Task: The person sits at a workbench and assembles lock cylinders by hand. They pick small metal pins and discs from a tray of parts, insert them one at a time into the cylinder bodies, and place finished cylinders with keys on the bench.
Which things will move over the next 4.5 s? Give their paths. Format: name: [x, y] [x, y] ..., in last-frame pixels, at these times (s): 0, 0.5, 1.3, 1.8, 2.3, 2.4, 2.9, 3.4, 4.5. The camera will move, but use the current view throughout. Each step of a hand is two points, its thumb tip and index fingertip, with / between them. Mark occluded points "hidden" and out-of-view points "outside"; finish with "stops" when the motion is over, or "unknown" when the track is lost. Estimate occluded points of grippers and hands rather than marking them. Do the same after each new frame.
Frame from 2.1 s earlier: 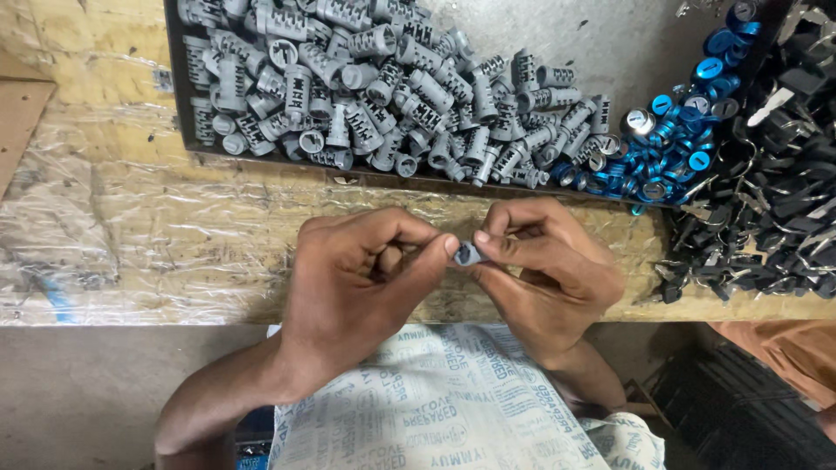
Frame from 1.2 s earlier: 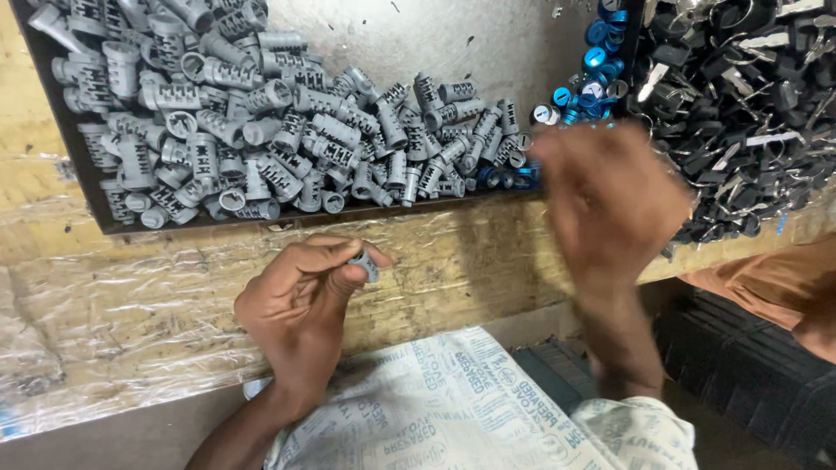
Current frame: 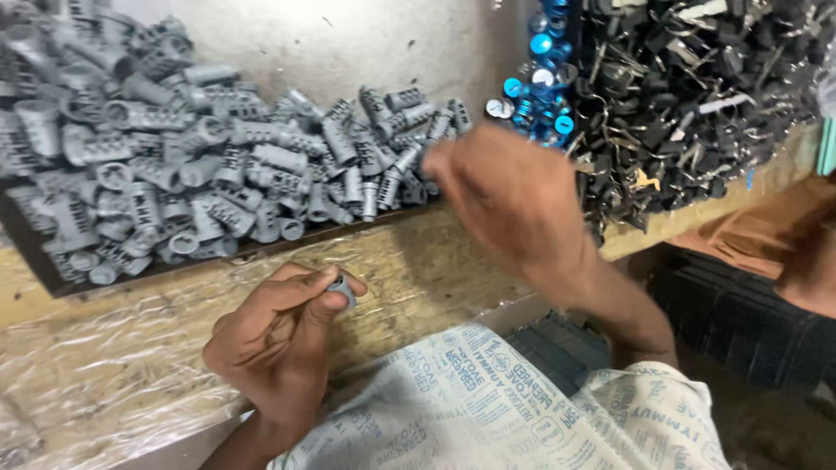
grey lock cylinder: [340, 290] [370, 363] [374, 303] [357, 312] [344, 323] [357, 309] [371, 271] hidden [358, 270]
blue cylinder cap: [406, 199] [370, 348] [382, 299] [366, 307] [352, 320] [364, 306] hidden hidden [374, 264]
pair of black-headed keys: hidden hidden [552, 246] [416, 265] [384, 283] [386, 274] [412, 248] [378, 258] [396, 253]
left hand: [341, 289]/[335, 275] [359, 354]/[356, 318] [381, 291]/[374, 283] [371, 309]/[373, 293] [348, 315]/[347, 294] [360, 300]/[355, 279] [383, 303]/[394, 253] [383, 281]/[379, 245] [314, 306]/[328, 309]
right hand: [427, 168]/[436, 166] [378, 388]/[386, 336] [548, 258]/[563, 255] [425, 284]/[440, 285] [390, 290]/[414, 297] [390, 282]/[412, 291] outside [392, 224]/[397, 206] [341, 103]/[339, 102]

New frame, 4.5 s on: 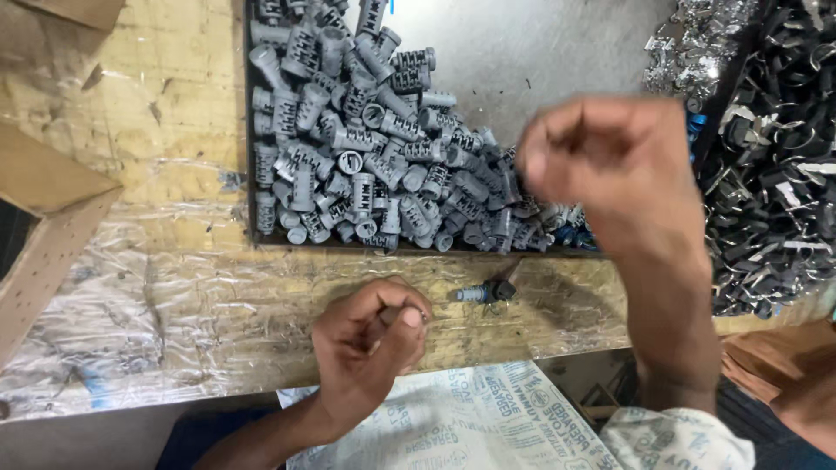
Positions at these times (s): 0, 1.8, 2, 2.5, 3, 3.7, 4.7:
left hand: [415, 312]/[424, 319] [418, 306]/[417, 311] [409, 309]/[418, 317] [464, 344]/[474, 345] [493, 366]/[503, 365] [441, 365]/[451, 361] [403, 312]/[416, 327]
right hand: [521, 158]/[520, 157] outside [457, 316]/[469, 299] [488, 367]/[509, 370] [536, 396]/[556, 398] [445, 378]/[460, 364] [499, 239]/[481, 209]

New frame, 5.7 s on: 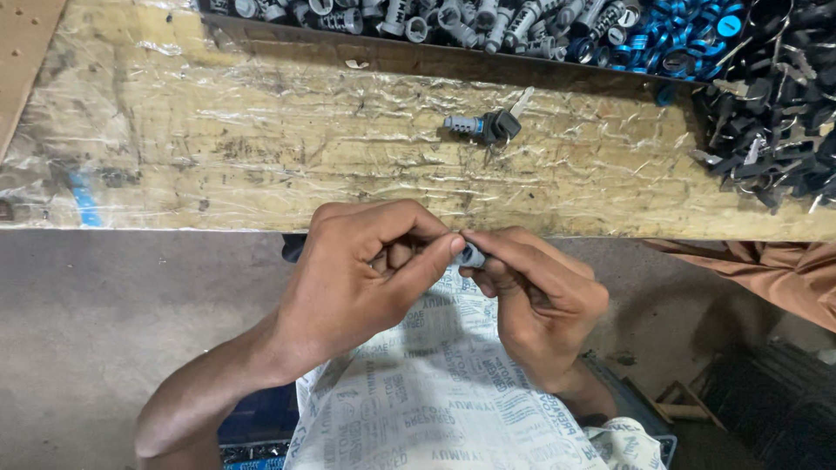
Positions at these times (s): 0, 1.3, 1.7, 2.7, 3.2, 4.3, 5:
grey lock cylinder: [460, 124] [460, 124] [460, 124] [460, 124] [513, 100] hidden hidden
blue cylinder cap: [479, 125] [479, 125] [479, 125] [479, 125] [530, 102] [475, 187] hidden
pair of black-headed keys: [503, 124] [503, 124] [503, 124] [503, 124] [578, 118] [470, 204] hidden
grey lock cylinder: [470, 255] [396, 194] [393, 190] [462, 248] [413, 184] [436, 225] hidden
blue cylinder cap: hidden hidden outside [466, 240] [420, 182] [443, 223] hidden
left hand: [452, 251]/[445, 255] [391, 195]/[389, 173] [385, 189]/[385, 167] [478, 248]/[490, 238] [428, 184]/[429, 167] [435, 225]/[446, 209] [419, 182]/[429, 200]
right hand: [485, 255]/[476, 231] outside outside [465, 254]/[469, 236] [557, 119]/[582, 84] [453, 220]/[478, 221] unknown

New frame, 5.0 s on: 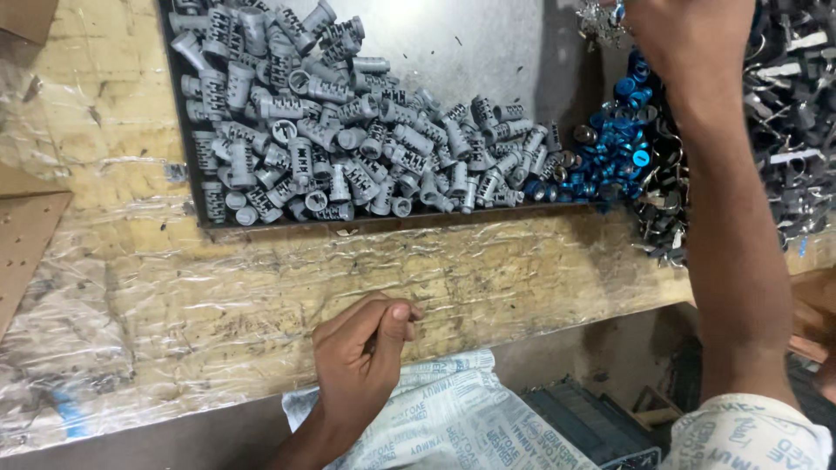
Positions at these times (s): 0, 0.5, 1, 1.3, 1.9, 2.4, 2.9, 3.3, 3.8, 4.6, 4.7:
left hand: [404, 302]/[414, 314] [393, 295]/[408, 309] [393, 275]/[406, 285] [422, 268]/[428, 269] [425, 272]/[428, 271] [428, 305]/[442, 311] [413, 276]/[409, 279] [411, 287]/[415, 290] [448, 334]/[458, 331] [419, 281]/[423, 280] [419, 276]/[421, 276]

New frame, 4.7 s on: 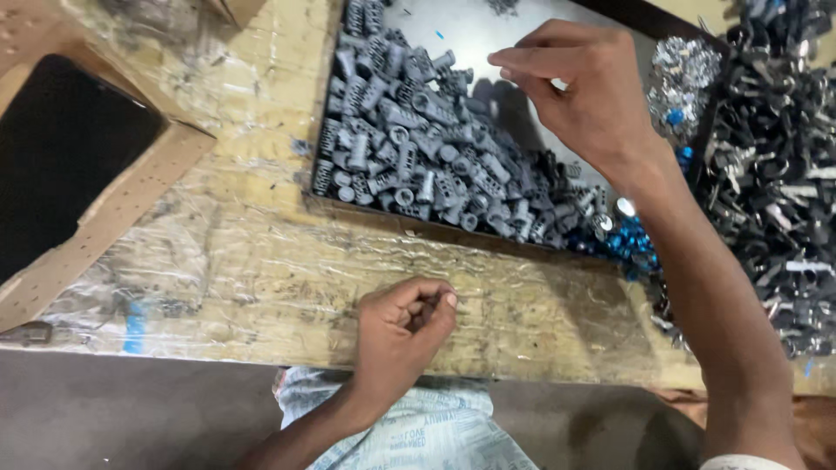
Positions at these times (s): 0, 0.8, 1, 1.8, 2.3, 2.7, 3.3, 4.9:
grey lock cylinder: hidden hidden hidden hidden hidden [595, 148] [504, 359] [450, 320]
left hand: [454, 303]/[455, 303] [461, 310]/[460, 311] [448, 304]/[455, 305] [468, 352]/[481, 347] [445, 311]/[455, 311] [442, 308]/[452, 315] [484, 350]/[484, 361] [437, 312]/[447, 302]
right hand: [517, 72]/[502, 64] [460, 34]/[466, 27] [482, 134]/[493, 136] [487, 356]/[507, 337] [587, 189]/[588, 178] [602, 168]/[608, 147] [501, 368]/[515, 342] unknown

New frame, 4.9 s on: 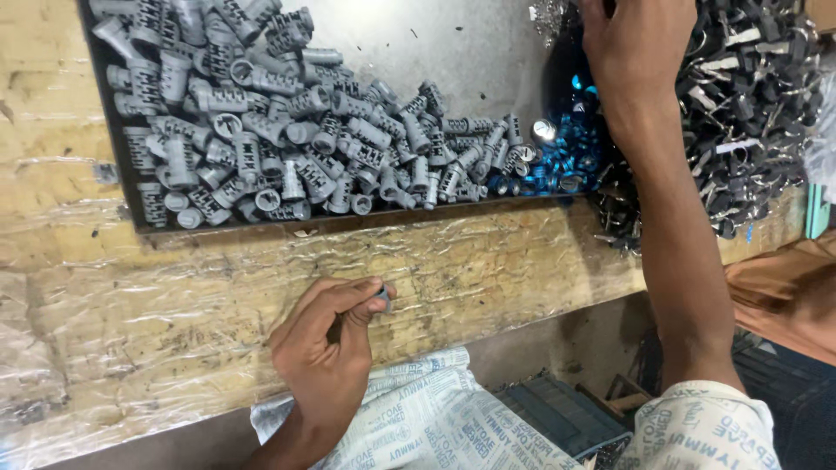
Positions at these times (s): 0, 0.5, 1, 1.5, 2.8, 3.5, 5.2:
grey lock cylinder: [383, 298] [385, 302] [424, 329] [437, 405] [396, 325] hidden hidden
blue cylinder cap: [568, 6] [568, 6] [453, 311] hidden [409, 330] [426, 305] [417, 254]
pair of black-headed keys: hidden hidden hidden hidden [466, 326] [435, 303] [432, 238]
left hand: [368, 292]/[374, 281] [374, 299]/[375, 288] [411, 327]/[411, 316] [435, 387]/[440, 367] [404, 325]/[408, 309] [402, 313]/[420, 289] [379, 278]/[378, 276]

